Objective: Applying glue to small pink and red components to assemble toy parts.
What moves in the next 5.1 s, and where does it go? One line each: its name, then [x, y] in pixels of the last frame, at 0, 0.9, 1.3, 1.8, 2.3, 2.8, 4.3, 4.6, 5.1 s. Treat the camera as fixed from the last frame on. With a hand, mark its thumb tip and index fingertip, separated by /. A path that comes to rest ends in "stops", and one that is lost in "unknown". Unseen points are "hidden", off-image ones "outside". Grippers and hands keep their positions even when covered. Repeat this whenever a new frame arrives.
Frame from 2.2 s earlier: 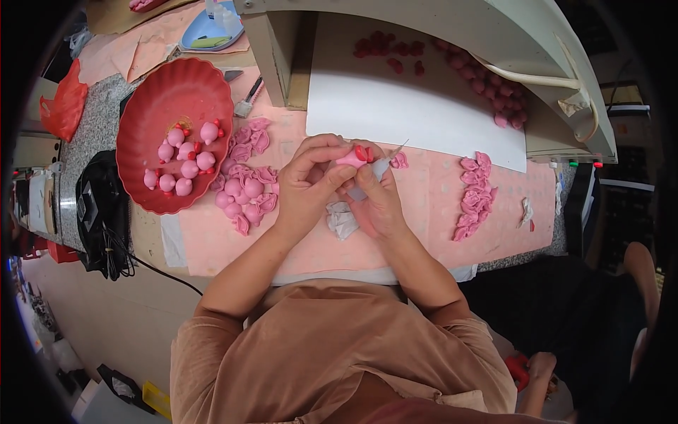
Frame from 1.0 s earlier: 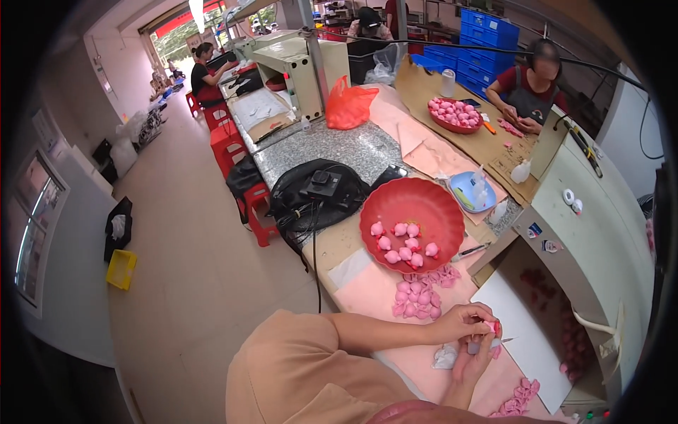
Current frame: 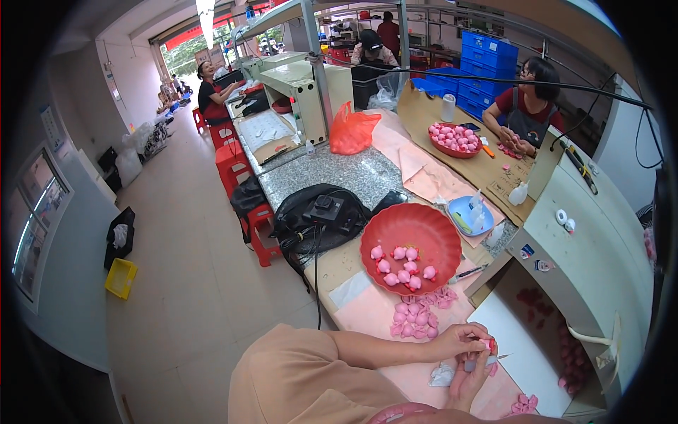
round pink toy with red feet: [488, 346] [489, 346] [490, 347] [490, 346] [492, 349] [485, 343] [477, 341] [473, 334] [481, 342]

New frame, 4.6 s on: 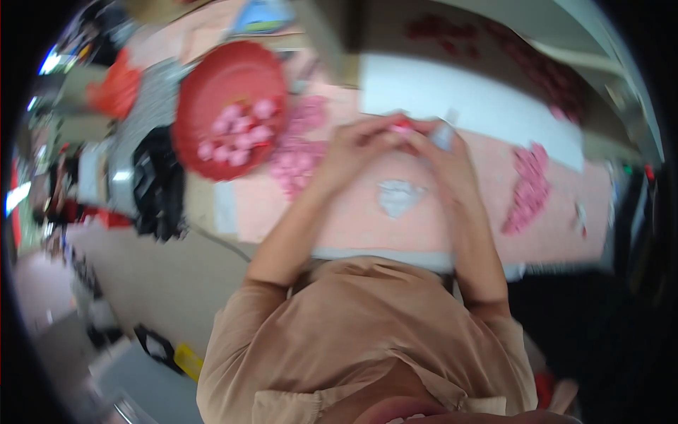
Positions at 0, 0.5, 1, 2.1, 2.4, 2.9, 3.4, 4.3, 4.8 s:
small glue bottle with needle tip: [443, 136] [455, 144] [456, 145] [453, 147] [455, 144] [455, 147] [454, 147] [452, 144] [454, 150]
round pink toy with red feet: [400, 128] [426, 127] [424, 129] [427, 125] [429, 125] [431, 129] [426, 131] [423, 118] [253, 120]
left hand: [402, 137]/[409, 116] [416, 136]/[426, 116] [416, 139]/[428, 117] [417, 135]/[427, 115] [418, 136]/[429, 117] [418, 138]/[430, 119] [417, 139]/[429, 118] [422, 135]/[428, 105] [253, 129]/[232, 108]
right hand: [417, 135]/[414, 128] [434, 131]/[430, 124] [432, 137]/[430, 128] [434, 132]/[431, 124] [436, 132]/[433, 124] [438, 133]/[434, 125] [434, 134]/[432, 127] [437, 128]/[431, 116] [450, 125]/[430, 112]

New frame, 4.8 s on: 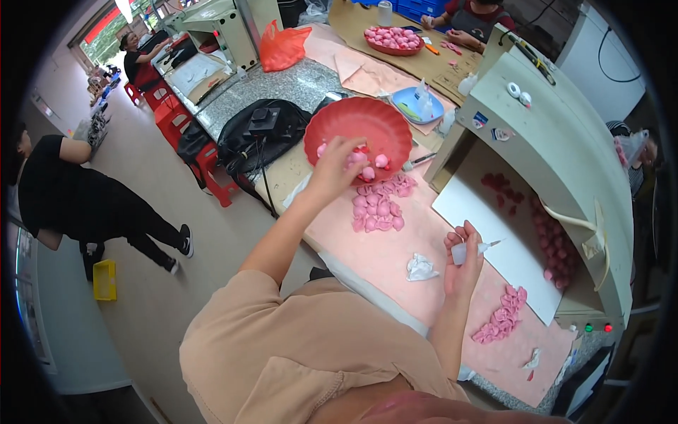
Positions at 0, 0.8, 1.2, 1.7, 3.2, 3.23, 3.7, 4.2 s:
small glue bottle with needle tip: [468, 251] [467, 261] [475, 314] [489, 320] [468, 262] [468, 262] [463, 254] [461, 254]
round pink toy with red feet: [358, 159] [341, 157] stops
left hand: [366, 163]/[365, 141] [426, 378]/[446, 352] [486, 220]/[491, 215] [494, 200]/[503, 200] [416, 202]/[422, 196] [416, 202]/[422, 196] [445, 232]/[445, 232] [441, 240]/[442, 232]
right hand: [474, 233]/[465, 223] [469, 247]/[463, 237] [477, 301]/[476, 289] [482, 302]/[485, 297] [457, 246]/[458, 241] [458, 245]/[459, 240] [447, 243]/[454, 231] [441, 246]/[446, 233]

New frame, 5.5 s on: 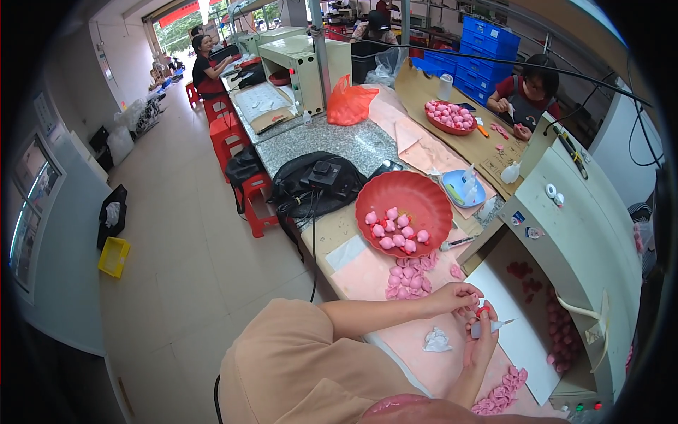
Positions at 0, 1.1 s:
left hand: [475, 300]/[479, 298] [129, 76]/[104, 77]

